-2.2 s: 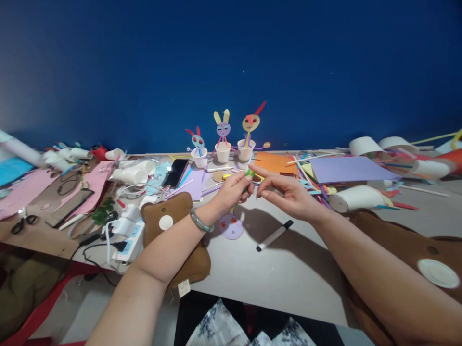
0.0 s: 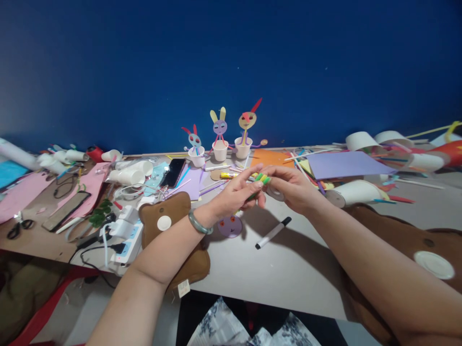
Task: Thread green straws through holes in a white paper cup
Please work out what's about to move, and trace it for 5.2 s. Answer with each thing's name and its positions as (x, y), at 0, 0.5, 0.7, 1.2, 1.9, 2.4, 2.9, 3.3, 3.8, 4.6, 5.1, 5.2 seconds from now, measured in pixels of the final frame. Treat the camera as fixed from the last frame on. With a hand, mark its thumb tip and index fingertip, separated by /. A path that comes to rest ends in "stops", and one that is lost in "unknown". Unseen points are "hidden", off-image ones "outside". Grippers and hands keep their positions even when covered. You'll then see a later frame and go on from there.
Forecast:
bundle of green and yellow straws: (262, 180) (261, 179) (260, 178) (256, 176) (252, 174) (251, 174) (251, 174) (251, 177) (250, 174) (245, 172) (237, 168) (236, 168)
roll of clear tape: (276, 193) (275, 193) (275, 193) (273, 192) (270, 190) (270, 190) (270, 190) (271, 190) (270, 190) (268, 190) (266, 188) (266, 187)
left hand: (268, 181)/(266, 165) (266, 180)/(265, 165) (266, 179)/(268, 167) (262, 175)/(268, 180) (259, 172)/(257, 176) (258, 172)/(254, 178) (257, 172)/(252, 179) (258, 172)/(252, 179) (257, 172)/(251, 179) (249, 171)/(248, 176) (239, 169)/(239, 173) (238, 169)/(238, 173)
right hand: (260, 176)/(258, 183) (260, 177)/(259, 182) (259, 177)/(258, 180) (260, 177)/(262, 178) (257, 178)/(261, 179) (256, 179)/(260, 182) (258, 178)/(261, 181) (259, 179)/(263, 181) (257, 180)/(258, 180) (250, 180)/(255, 177) (251, 184)/(263, 180) (252, 185)/(263, 178)

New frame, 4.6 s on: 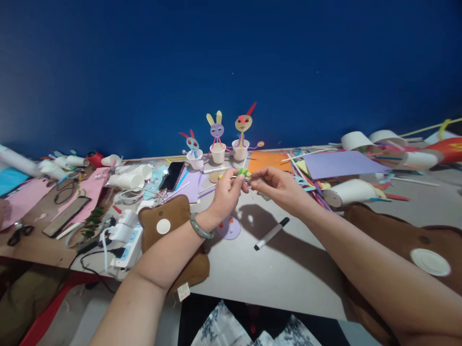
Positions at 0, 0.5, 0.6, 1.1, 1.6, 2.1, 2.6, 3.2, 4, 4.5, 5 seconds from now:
bundle of green and yellow straws: (242, 174) (234, 171) (233, 171) (233, 170) (231, 170) (234, 171) (234, 169) (239, 171) hidden hidden hidden
roll of clear tape: (264, 191) (262, 189) (262, 188) (260, 191) (258, 191) (259, 195) (259, 195) (258, 195) (253, 197) (256, 202) (252, 199)
left hand: (245, 173)/(245, 178) (236, 171)/(236, 175) (235, 171)/(235, 175) (235, 172)/(236, 174) (234, 171)/(235, 172) (236, 172)/(237, 173) (236, 171)/(238, 170) (239, 176)/(241, 168) (245, 184)/(247, 177) (250, 190)/(249, 180) (246, 187)/(248, 181)
right hand: (247, 182)/(252, 179) (248, 186)/(260, 181) (248, 187)/(259, 180) (248, 192)/(249, 182) (248, 194)/(251, 188) (252, 196)/(254, 193) (254, 200)/(249, 190) (258, 199)/(253, 190) (256, 204)/(251, 194) (259, 210)/(256, 201) (254, 209)/(254, 201)

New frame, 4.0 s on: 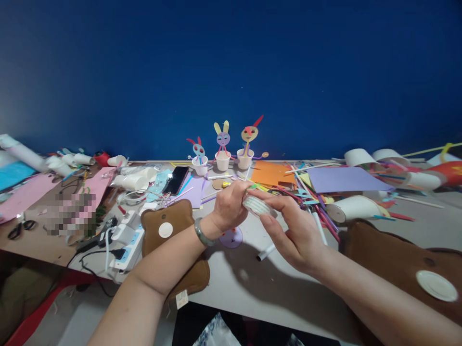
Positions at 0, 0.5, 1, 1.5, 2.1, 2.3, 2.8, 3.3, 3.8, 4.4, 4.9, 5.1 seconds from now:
bundle of green and yellow straws: hidden hidden hidden hidden hidden (249, 204) (267, 199) (268, 200) (267, 197) (258, 191) (257, 198) (256, 198)
roll of clear tape: (260, 207) (263, 212) (259, 209) (267, 208) (267, 186) (267, 182) (266, 175) (263, 175) (259, 186) hidden hidden hidden
left hand: (251, 193)/(253, 186) (255, 199)/(255, 190) (252, 196)/(253, 190) (254, 205)/(257, 206) (262, 204)/(256, 208) (264, 204)/(260, 206) (272, 201)/(260, 212) (269, 198)/(262, 210) (268, 196)/(260, 209) (263, 197)/(258, 200) (268, 201)/(266, 198) (268, 199)/(265, 197)
right hand: (262, 214)/(258, 204) (266, 220)/(263, 211) (260, 219)/(261, 211) (264, 195)/(275, 191) (280, 190)/(286, 182) (281, 198)/(288, 185) (270, 195)/(271, 187) (259, 198)/(272, 188) (259, 196)/(268, 190) (264, 186)/(261, 186) stops

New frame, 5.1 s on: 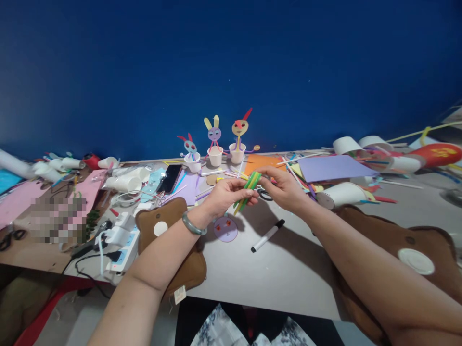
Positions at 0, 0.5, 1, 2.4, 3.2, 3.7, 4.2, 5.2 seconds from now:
bundle of green and yellow straws: (248, 191) (245, 189) (245, 188) (248, 190) (243, 180) (243, 180) (243, 179) (234, 175)
left hand: (258, 191)/(256, 189) (259, 188)/(254, 185) (258, 188)/(249, 186) (255, 183)/(257, 193) (251, 180)/(246, 183) (251, 180)/(247, 183) (249, 180)/(245, 183) (241, 175)/(237, 180)
right hand: (256, 177)/(249, 177) (257, 176)/(252, 176) (255, 175)/(257, 180) (255, 172)/(261, 179) (248, 179)/(246, 171) (247, 181)/(246, 171) (244, 183)/(250, 186) (242, 187)/(248, 186)

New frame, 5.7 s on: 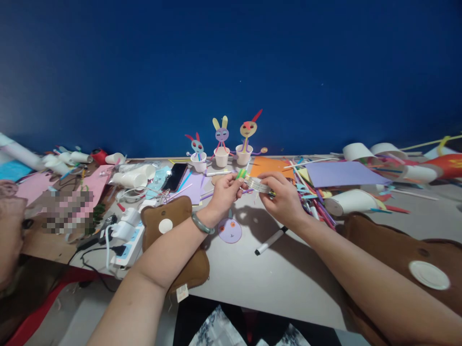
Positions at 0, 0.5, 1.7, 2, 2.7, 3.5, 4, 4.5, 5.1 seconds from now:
bundle of green and yellow straws: (242, 177) (244, 179) (243, 179) (243, 180) (248, 188) (254, 198) (264, 200) (261, 208) (256, 203)
roll of clear tape: (261, 185) (260, 188) (259, 187) (260, 184) (249, 187) (251, 184) (254, 185) (256, 188) (254, 184)
left hand: (248, 177)/(244, 183) (252, 179)/(246, 186) (250, 180)/(244, 185) (250, 186)/(247, 185) (247, 198)/(252, 199) (262, 203)/(262, 204) (265, 204)/(259, 215) (263, 205)/(264, 222) (267, 202)/(266, 215)
right hand: (262, 190)/(256, 187) (264, 192)/(258, 190) (261, 189)/(257, 188) (258, 187)/(258, 187) (255, 191)/(254, 189) (254, 187)/(262, 179) (252, 188)/(265, 185) (261, 179)/(264, 189) (260, 191)/(260, 182)

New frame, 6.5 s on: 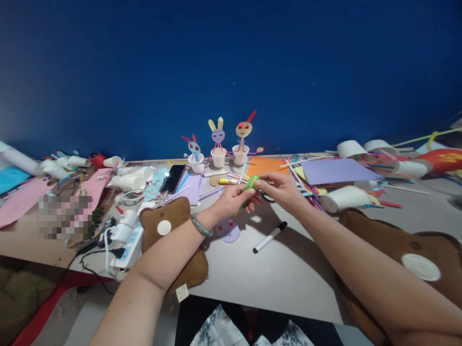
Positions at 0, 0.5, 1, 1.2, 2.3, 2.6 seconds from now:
bundle of green and yellow straws: (248, 192) (252, 193) (245, 197) (243, 198) (240, 194) (235, 191)
left hand: (260, 189)/(259, 199) (261, 203)/(260, 212) (258, 193)/(247, 195) (256, 193)/(243, 191) (251, 184)/(245, 180) (242, 177)/(238, 173)
right hand: (253, 182)/(251, 182) (260, 175)/(257, 176) (249, 186)/(249, 185) (250, 190)/(246, 187) (248, 186)/(251, 173) (252, 185)/(254, 178)

